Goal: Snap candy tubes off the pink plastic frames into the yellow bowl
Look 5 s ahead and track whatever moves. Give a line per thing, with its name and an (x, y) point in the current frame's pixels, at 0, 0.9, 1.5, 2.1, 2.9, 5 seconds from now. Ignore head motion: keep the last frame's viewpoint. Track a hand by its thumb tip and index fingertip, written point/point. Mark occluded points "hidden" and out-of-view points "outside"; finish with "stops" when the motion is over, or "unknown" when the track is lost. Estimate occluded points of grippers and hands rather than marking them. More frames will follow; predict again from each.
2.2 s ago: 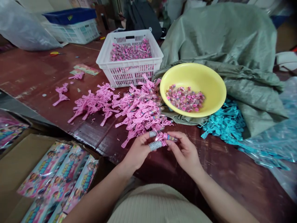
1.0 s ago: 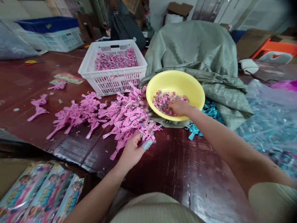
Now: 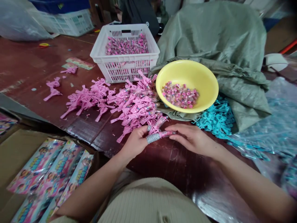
pink plastic frame: hidden hidden (103, 115) (148, 131) (145, 121) hidden
clear candy tube with pink cap: hidden hidden (168, 111) (155, 128) (149, 113) hidden
left hand: (162, 138)/(160, 134) (134, 97)/(128, 84) (106, 120)/(107, 116) (139, 136)/(147, 134) (146, 125)/(146, 124) (103, 113)/(104, 113)
right hand: (171, 140)/(164, 132) (174, 106)/(177, 104) (166, 115)/(164, 109) (155, 133)/(150, 126) (175, 106)/(175, 108) (181, 104)/(184, 94)

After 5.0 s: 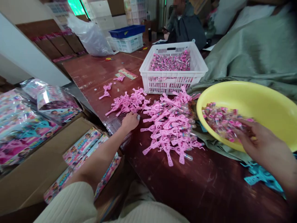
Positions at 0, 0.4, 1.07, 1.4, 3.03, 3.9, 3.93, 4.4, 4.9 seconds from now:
pink plastic frame: hidden (152, 132) (197, 169) (196, 165) (194, 160) hidden hidden hidden hidden
clear candy tube with pink cap: (242, 128) (220, 155) (206, 169) (205, 166) hidden hidden hidden hidden hidden
left hand: (137, 118)/(137, 118) (152, 138)/(147, 133) (193, 169)/(204, 173) (183, 165)/(197, 165) (195, 162)/(190, 165) (142, 106)/(140, 98) (136, 106)/(136, 99) (135, 107)/(139, 104) (184, 155)/(184, 153)
right hand: (234, 134)/(239, 122) (221, 162)/(215, 150) (211, 179)/(203, 165) (209, 174)/(200, 163) (212, 167)/(203, 164) (211, 115)/(207, 111) (211, 116)/(207, 112) (234, 118)/(235, 117) (217, 167)/(212, 154)

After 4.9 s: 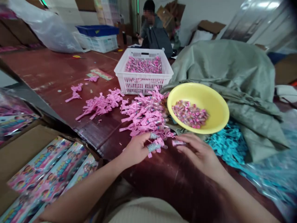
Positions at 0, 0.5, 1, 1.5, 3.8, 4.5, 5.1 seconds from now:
pink plastic frame: (157, 143) (170, 152) (163, 138) (160, 137) hidden hidden hidden
pink plastic frame: hidden hidden hidden hidden (152, 133) (162, 143) (159, 140)
clear candy tube with pink cap: (178, 143) (178, 151) (167, 129) (164, 130) hidden hidden hidden
clear candy tube with pink cap: hidden hidden hidden hidden (176, 132) (170, 142) (163, 132)
left hand: (157, 143)/(158, 142) (165, 153)/(168, 153) (166, 142)/(163, 144) (169, 144)/(165, 144) (152, 138)/(153, 134) (156, 148)/(163, 144) (167, 145)/(165, 145)
right hand: (181, 147)/(176, 138) (176, 155)/(173, 153) (190, 122)/(191, 122) (190, 124)/(185, 117) (178, 136)/(173, 126) (169, 144)/(166, 140) unknown

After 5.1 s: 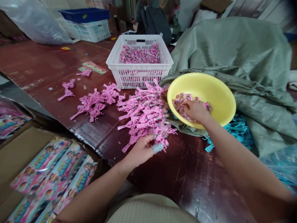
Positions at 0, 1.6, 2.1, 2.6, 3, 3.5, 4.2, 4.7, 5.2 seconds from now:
pink plastic frame: (159, 140) (160, 134) hidden hidden hidden hidden hidden hidden hidden
pink plastic frame: hidden hidden hidden hidden (111, 119) (165, 146) (158, 140) (159, 138) (161, 141)
clear candy tube with pink cap: hidden hidden hidden hidden (198, 102) (180, 145) (189, 144) (178, 143) (173, 145)
left hand: (168, 146)/(166, 145) (158, 136)/(154, 136) (127, 100)/(122, 94) (98, 113)/(94, 111) (119, 122)/(115, 119) (170, 147)/(169, 142) (164, 139)/(160, 138) (161, 136)/(158, 135) (164, 141)/(160, 136)

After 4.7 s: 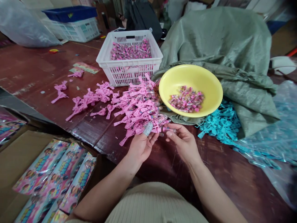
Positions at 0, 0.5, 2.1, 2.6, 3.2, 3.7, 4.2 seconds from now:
pink plastic frame: hidden hidden (94, 102) (138, 115) (147, 127) (159, 133) (161, 133)
clear candy tube with pink cap: hidden hidden hidden hidden (177, 103) (166, 129) (167, 130)
left hand: (153, 126)/(150, 125) (155, 129)/(152, 126) (95, 110)/(92, 107) (139, 116)/(139, 116) (152, 129)/(149, 136) (158, 135)/(159, 139) (156, 135)/(161, 136)
right hand: (168, 133)/(169, 126) (166, 134)/(165, 133) (175, 97)/(174, 94) (178, 106)/(176, 105) (181, 108)/(174, 98) (170, 133)/(163, 124) (169, 129)/(169, 132)

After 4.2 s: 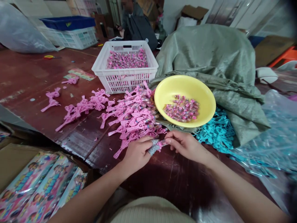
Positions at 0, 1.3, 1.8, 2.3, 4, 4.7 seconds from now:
pink plastic frame: (158, 145) (150, 137) (144, 134) (151, 138) hidden hidden
clear candy tube with pink cap: (164, 142) (156, 133) (149, 126) (156, 130) hidden hidden
clear candy tube with pink cap: hidden hidden (170, 109) (162, 138) hidden hidden
clear candy tube with pink cap: hidden hidden hidden hidden (174, 106) (165, 146)
left hand: (152, 148)/(158, 148) (147, 138)/(148, 141) (151, 139)/(147, 139) (156, 145)/(154, 142) unknown
right hand: (166, 142)/(166, 143) (159, 122)/(164, 130) (170, 116)/(168, 113) (165, 143)/(160, 136) (172, 110)/(169, 106) (167, 152)/(158, 143)

